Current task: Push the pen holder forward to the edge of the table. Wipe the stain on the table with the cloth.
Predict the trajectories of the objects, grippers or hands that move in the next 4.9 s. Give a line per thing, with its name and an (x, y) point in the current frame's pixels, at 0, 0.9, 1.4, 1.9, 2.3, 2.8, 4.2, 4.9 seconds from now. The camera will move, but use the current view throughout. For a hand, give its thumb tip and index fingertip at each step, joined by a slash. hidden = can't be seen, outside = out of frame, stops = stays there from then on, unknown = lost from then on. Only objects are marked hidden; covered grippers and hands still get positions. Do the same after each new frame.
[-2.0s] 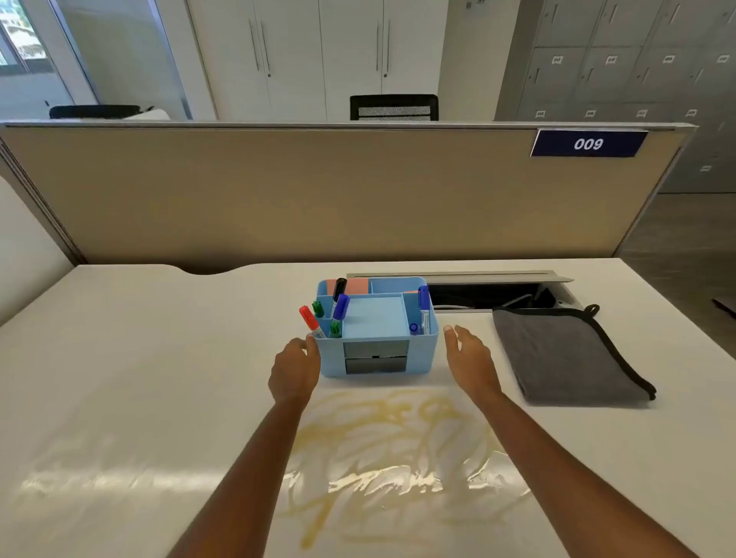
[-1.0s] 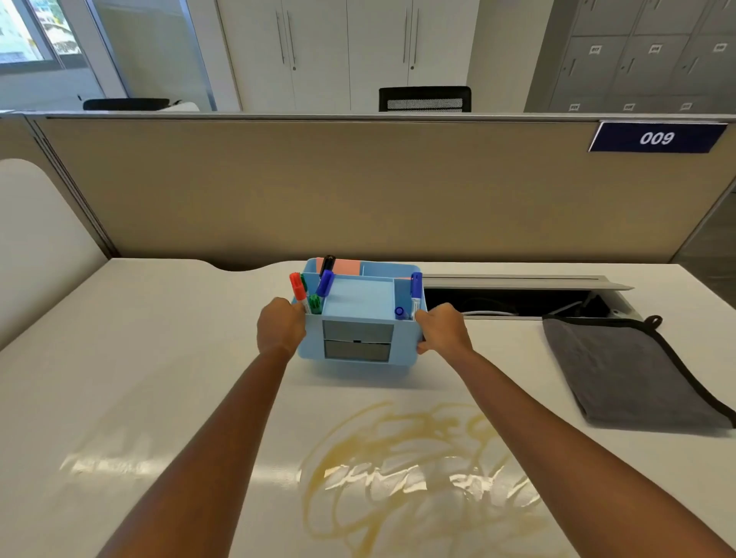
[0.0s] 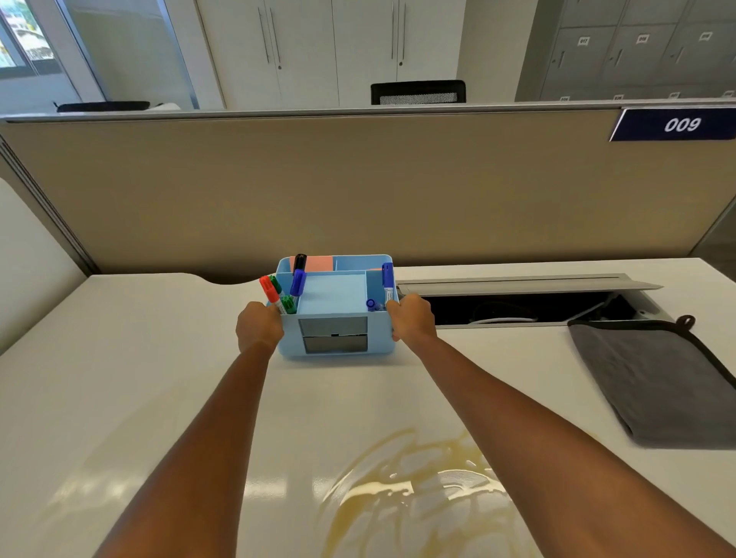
gray and yellow cloth: (659, 382) (659, 382) (671, 374) (698, 472) outside outside (589, 393) (656, 476)
left hand: (276, 315)/(268, 318) (305, 412)/(289, 391) (326, 506)/(302, 463) (322, 518)/(305, 476) (316, 516)/(304, 478) (323, 522)/(303, 479) (323, 515)/(304, 478) (318, 517)/(303, 479)
right hand: (390, 300)/(398, 304) (595, 399)/(604, 368) (670, 420)/(681, 421) (730, 466)/outside outside/(564, 534) outside/(602, 519) (534, 404)/(560, 367) (616, 506)/(615, 446)

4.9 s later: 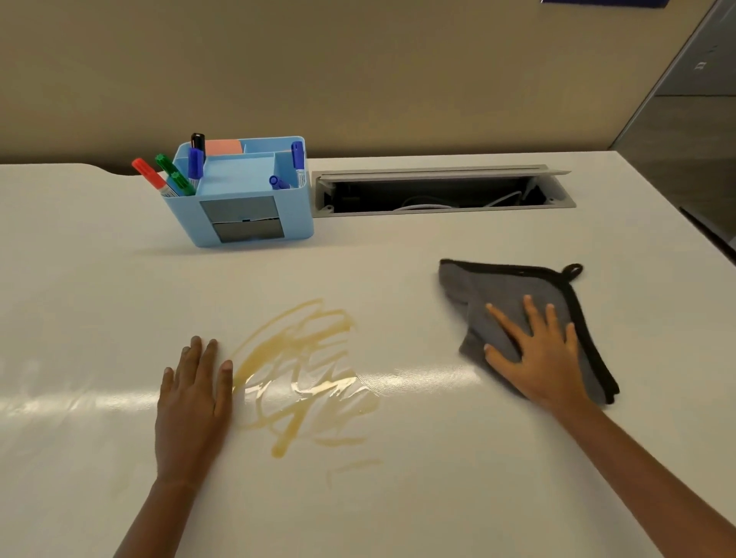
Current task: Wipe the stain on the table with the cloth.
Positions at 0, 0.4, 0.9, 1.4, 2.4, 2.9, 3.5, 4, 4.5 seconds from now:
gray and yellow cloth: (527, 328) (425, 298) (537, 366) (418, 327) (349, 301) (340, 331) (271, 343) (342, 363) (224, 378)
left hand: (222, 371)/(211, 344) (222, 370)/(212, 344) (223, 375)/(210, 345) (224, 375)/(211, 345) (224, 351)/(215, 326) (403, 334)/(362, 275) (343, 326)/(287, 277) (422, 369)/(375, 295) (294, 357)/(250, 306)
right hand: (483, 346)/(495, 304) (379, 320)/(393, 276) (496, 392)/(503, 347) (375, 360)/(381, 313) (315, 340)/(310, 293) (460, 285)/(463, 267) (473, 299)/(480, 272) stops

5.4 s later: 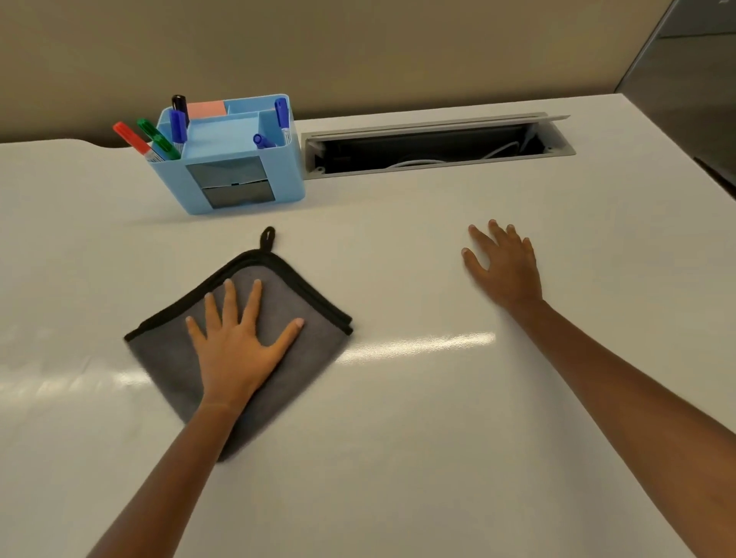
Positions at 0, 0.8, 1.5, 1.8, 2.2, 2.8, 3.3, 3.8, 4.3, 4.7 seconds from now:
gray and yellow cloth: (238, 345) (354, 279) (221, 301) (336, 274) (355, 272) (168, 303) (212, 363) (370, 331) (385, 328) (452, 312)
left hand: (301, 323)/(258, 278) (401, 282)/(381, 231) (257, 276)/(196, 255) (373, 257)/(323, 222) (387, 269)/(373, 218) (196, 279)/(152, 259) (245, 326)/(187, 335) (383, 283)/(349, 294) (303, 256)/(271, 248) (294, 260)/(271, 244)
right hand: (468, 253)/(475, 227) (468, 254)/(476, 228) (469, 254)/(475, 226) (468, 254)/(474, 227) (469, 255)/(475, 227) (468, 256)/(475, 229) (469, 256)/(475, 229) (387, 253)/(393, 221) (311, 349)/(326, 295) (391, 335)/(402, 274)

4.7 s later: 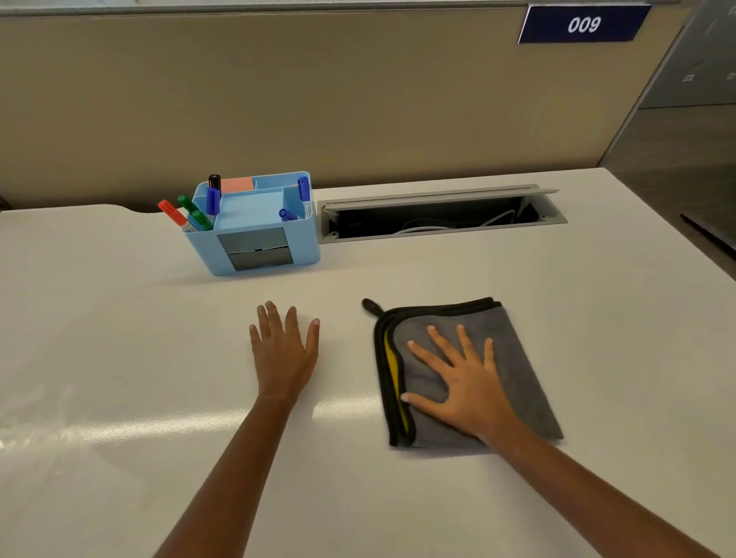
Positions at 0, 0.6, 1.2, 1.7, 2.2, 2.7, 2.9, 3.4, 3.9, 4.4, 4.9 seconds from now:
gray and yellow cloth: (462, 376) (521, 332) (378, 345) (425, 297) (490, 283) (375, 314) (397, 351) (450, 310) (383, 359) (386, 355) (389, 356)
left hand: (311, 323)/(289, 306) (299, 324)/(279, 302) (292, 323)/(281, 303) (291, 327)/(279, 302) (301, 314)/(281, 309) (286, 321)/(286, 312) (265, 333)/(278, 311) (271, 326)/(286, 312) (275, 324)/(286, 312) (325, 366)/(331, 323) (344, 396)/(334, 407)
right hand: (404, 399)/(413, 337) (482, 309)/(525, 281) (328, 342)/(351, 289) (387, 285)/(409, 248) (451, 257)/(489, 237) (327, 322)/(333, 276) (349, 367)/(347, 315) (397, 293)/(417, 259) (349, 381)/(335, 341) (423, 402)/(420, 390) (438, 428)/(440, 424)

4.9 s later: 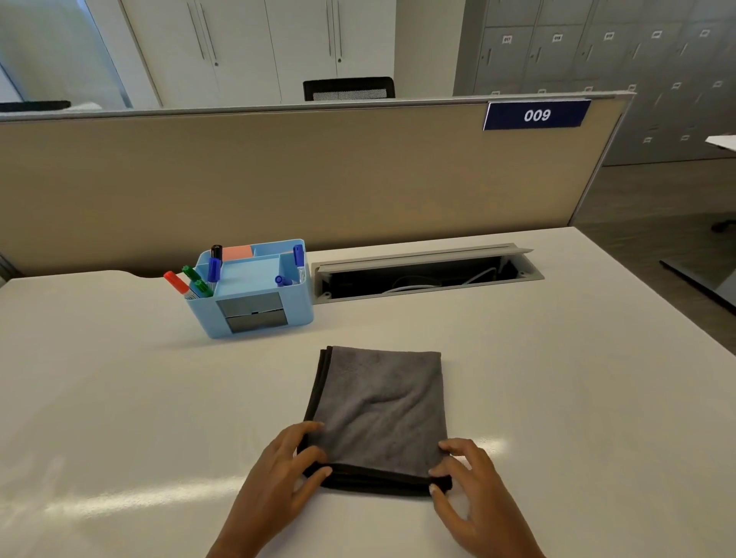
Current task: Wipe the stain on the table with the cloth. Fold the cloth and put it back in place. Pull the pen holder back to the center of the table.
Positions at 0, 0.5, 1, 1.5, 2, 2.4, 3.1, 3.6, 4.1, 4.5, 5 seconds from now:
light blue pen holder: (251, 290) (251, 290) (251, 290) (251, 290) (251, 290) (251, 290) (251, 290) (251, 289) (254, 298) (293, 316) (336, 322)
gray and yellow cloth: (378, 418) (376, 417) (431, 332) (504, 280) (526, 314) (529, 319) stops
left hand: (334, 462)/(325, 473) (327, 425)/(315, 432) (378, 320)/(376, 328) (461, 284)/(450, 281) (493, 330)/(472, 311) (501, 340)/(479, 330) (299, 346)/(295, 338) (199, 298)/(174, 302) (189, 298)/(202, 313) (223, 317)/(231, 332) (266, 324)/(276, 337)
right hand: (430, 494)/(431, 490) (423, 426)/(434, 418) (478, 317)/(477, 318) (551, 271)/(538, 265) (575, 319)/(573, 306) (586, 326)/(593, 315) (395, 354)/(393, 335) (306, 274)/(312, 283) (305, 283)/(308, 293) (349, 305)/(348, 319) (391, 311)/(392, 322)

